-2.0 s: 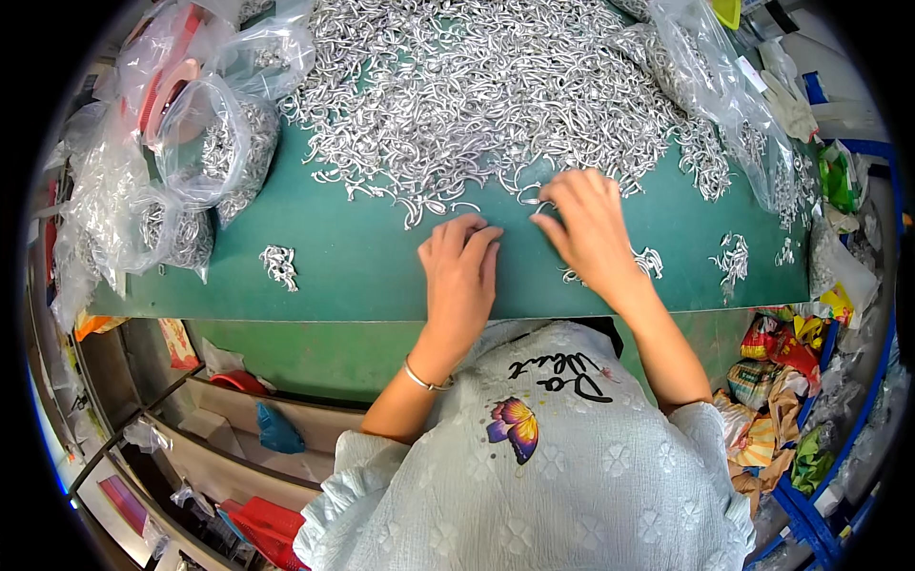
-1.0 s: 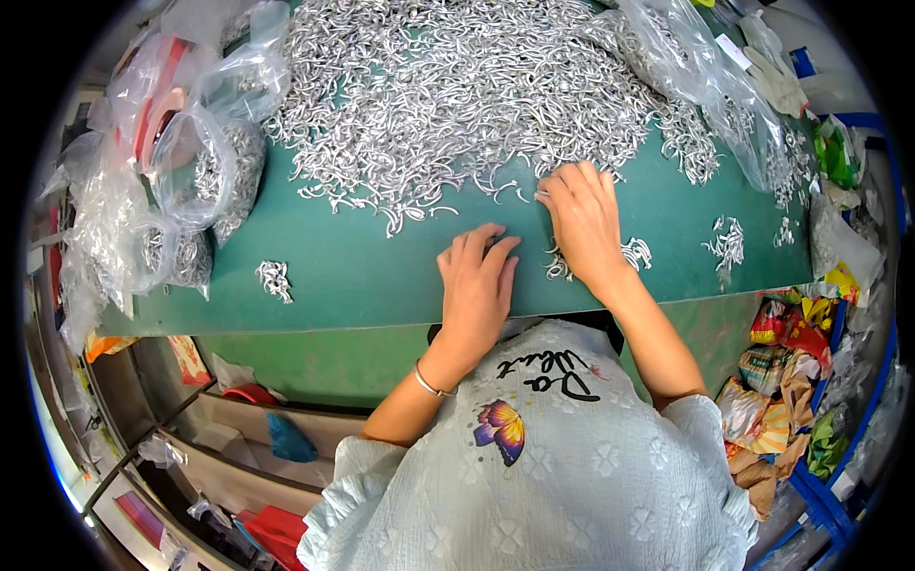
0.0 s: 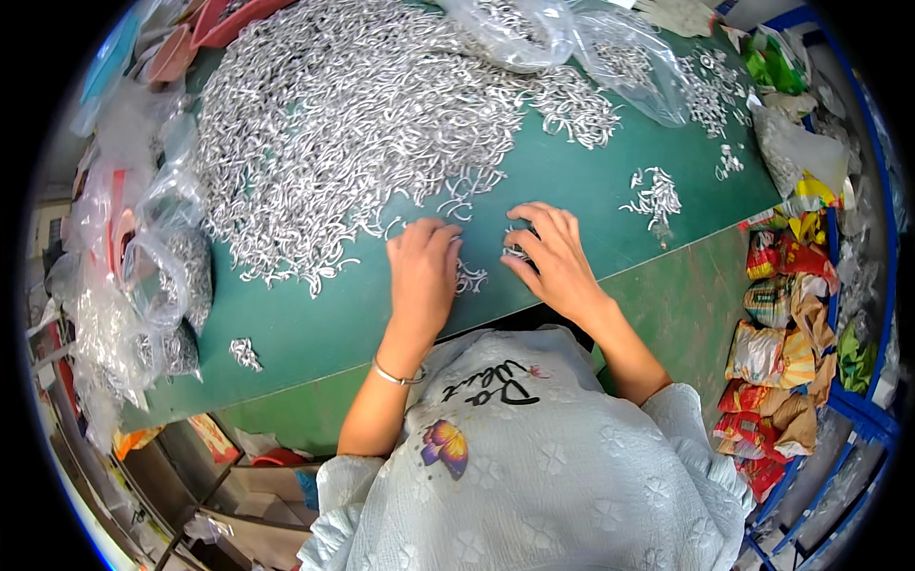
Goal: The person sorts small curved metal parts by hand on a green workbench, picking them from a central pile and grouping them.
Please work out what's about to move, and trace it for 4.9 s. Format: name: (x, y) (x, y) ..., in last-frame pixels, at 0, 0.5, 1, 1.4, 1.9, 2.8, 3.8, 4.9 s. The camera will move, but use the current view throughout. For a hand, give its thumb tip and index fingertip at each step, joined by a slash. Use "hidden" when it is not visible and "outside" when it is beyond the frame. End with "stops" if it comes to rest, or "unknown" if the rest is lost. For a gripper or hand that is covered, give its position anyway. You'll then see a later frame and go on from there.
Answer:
bunch of long curved metal parts: (518, 243) (565, 229) (537, 221) (489, 246) stops
left hand: (457, 243)/(457, 229) (450, 243)/(451, 228) (446, 234)/(448, 210) (308, 209)/(309, 194) (406, 236)/(410, 219) (372, 166)/(361, 133) (347, 243)/(347, 227) (408, 231)/(407, 220)
right hand: (509, 261)/(512, 240) (547, 250)/(558, 204) (515, 256)/(523, 207) (510, 247)/(510, 210) (443, 209)/(411, 174) (400, 122)/(379, 99) (472, 185)/(463, 172) (476, 178)/(481, 175)

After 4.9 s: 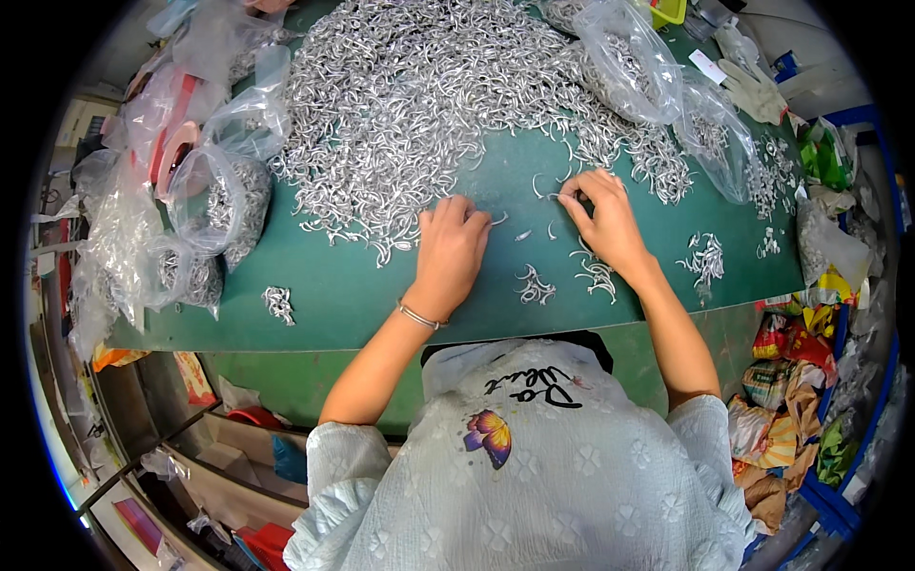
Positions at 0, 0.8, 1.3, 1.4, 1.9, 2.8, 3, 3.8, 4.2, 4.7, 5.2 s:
stack of curved metal parts: hidden (502, 214) (489, 238) (484, 243) (474, 243) (485, 254) (486, 255) (480, 263) (488, 258) (489, 263) (491, 266)
left hand: (485, 230)/(488, 219) (500, 224)/(499, 207) (486, 248)/(488, 233) (482, 253)/(483, 237) (477, 253)/(475, 237) (485, 263)/(482, 252) (482, 269)/(482, 254) (484, 275)/(483, 252) (488, 274)/(493, 252) (481, 280)/(489, 261) (481, 282)/(491, 264)
right hand: (562, 199)/(567, 198) (561, 180)/(562, 166) (510, 213)/(514, 204) (527, 196)/(531, 185) (498, 255)/(497, 250) (540, 215)/(539, 212) (502, 239)/(500, 235) (499, 251)/(495, 243) (537, 191)/(543, 184) (553, 157)/(557, 150) (487, 209)/(490, 201)

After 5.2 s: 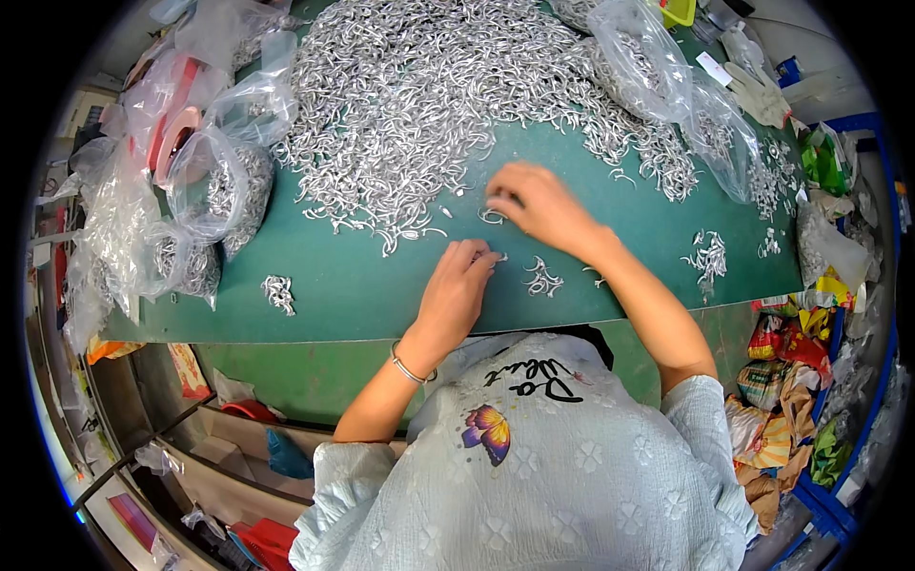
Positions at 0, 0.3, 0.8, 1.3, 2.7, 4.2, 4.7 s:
stack of curved metal parts: (497, 258) (503, 260) (504, 263) (490, 269) (492, 274) stops
left hand: (487, 274)/(498, 257) (491, 276)/(502, 258) (492, 279)/(502, 262) (493, 285)/(498, 270) (498, 289)/(500, 279) (491, 297)/(500, 278) (491, 297)/(497, 282)
right hand: (494, 201)/(497, 193) (564, 159)/(566, 143) (523, 199)/(522, 191) (527, 220)/(521, 207) (501, 226)/(507, 219) (516, 207)/(518, 201) (530, 171)/(535, 161)

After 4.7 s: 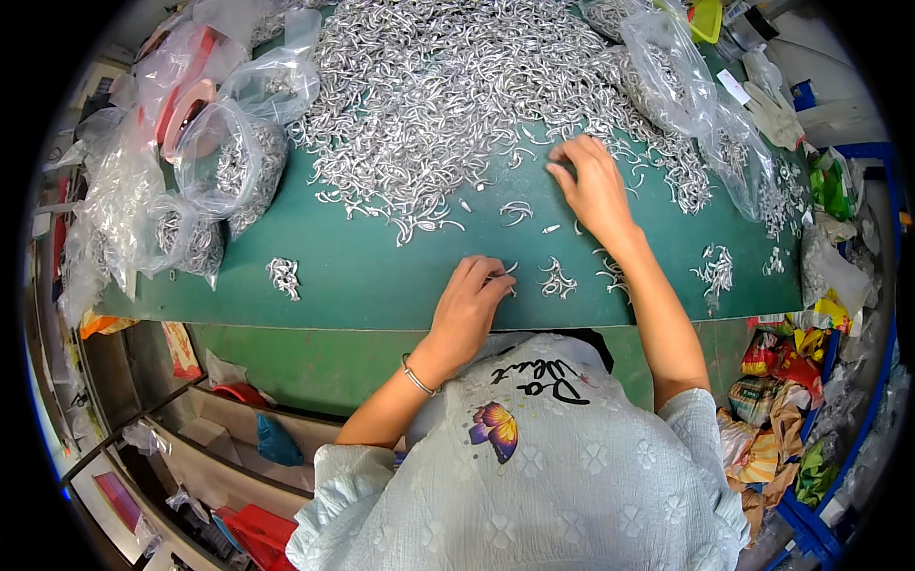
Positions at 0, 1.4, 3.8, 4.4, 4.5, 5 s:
small bunch of curved metal parts: (516, 213) (516, 213) (516, 213) (511, 207) (525, 196) (649, 232)
left hand: (503, 294)/(511, 279) (506, 289)/(510, 261) (503, 297)/(509, 280) (507, 295)/(513, 279) (507, 294)/(513, 278) (498, 294)/(506, 279)
right hand: (551, 171)/(557, 162) (502, 252)/(504, 243) (521, 206)/(522, 185) (517, 213)/(522, 200) (527, 199)/(534, 187) (640, 232)/(641, 235)

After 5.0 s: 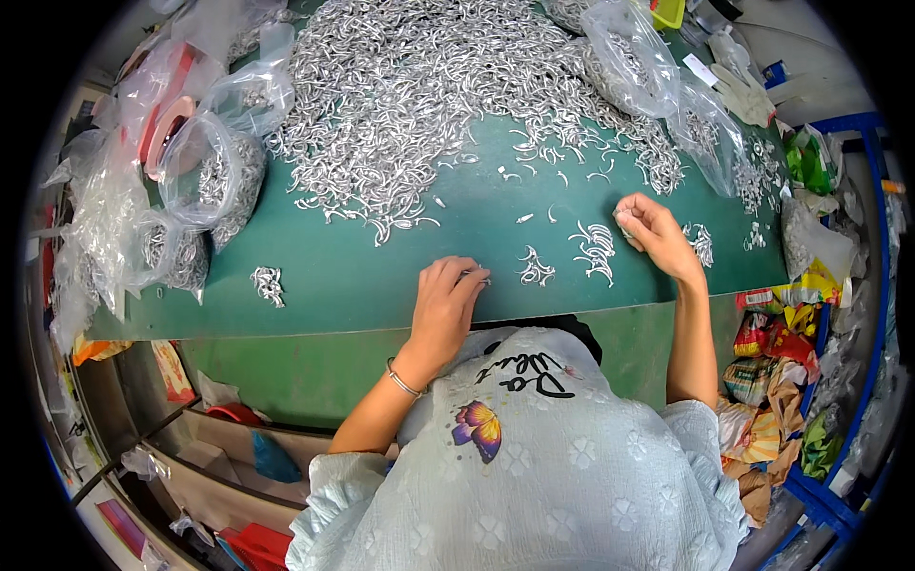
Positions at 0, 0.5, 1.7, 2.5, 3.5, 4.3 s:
stack of curved metal parts: (478, 277) (471, 276) (482, 275) (457, 287) (468, 284) (464, 283)
small bunch of curved metal parts: (623, 214) (597, 230) (321, 284) stops
left hand: (479, 288)/(485, 272) (474, 285)/(481, 271) (483, 292)/(492, 274) (446, 291)/(442, 274) (471, 301)/(475, 279) (461, 300)/(473, 281)
right hand: (615, 216)/(616, 219) (594, 237)/(595, 239) (429, 221)/(416, 205) (475, 202)/(478, 196) (433, 235)/(427, 222) (515, 201)/(519, 183)

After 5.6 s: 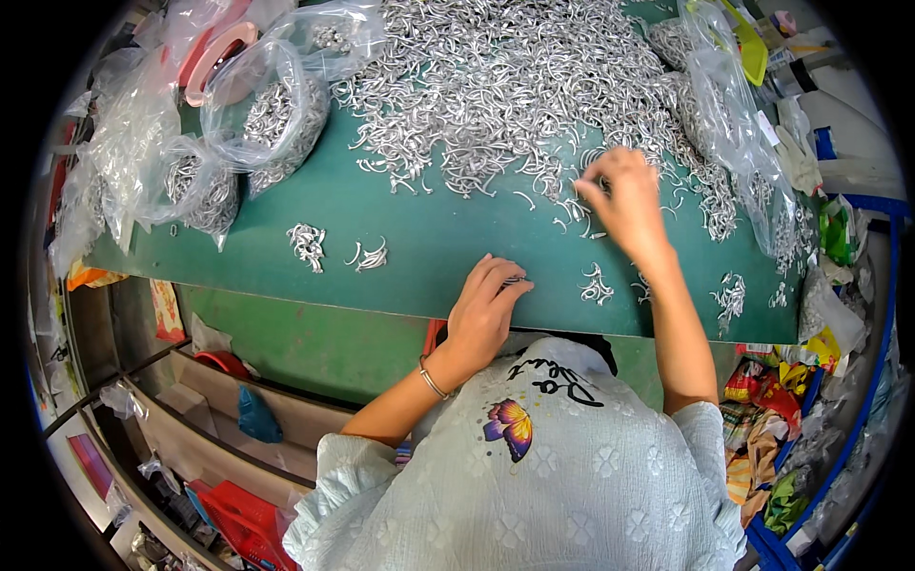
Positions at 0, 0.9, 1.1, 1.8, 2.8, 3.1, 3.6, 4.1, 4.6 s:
right hand: (582, 182)/(592, 176) (612, 190)/(616, 186) (636, 184)/(635, 176) (642, 194)/(645, 187) (662, 203)/(666, 198) (645, 214)/(654, 209) (640, 215)/(645, 207) (589, 165)/(601, 161) (593, 180)/(601, 178)

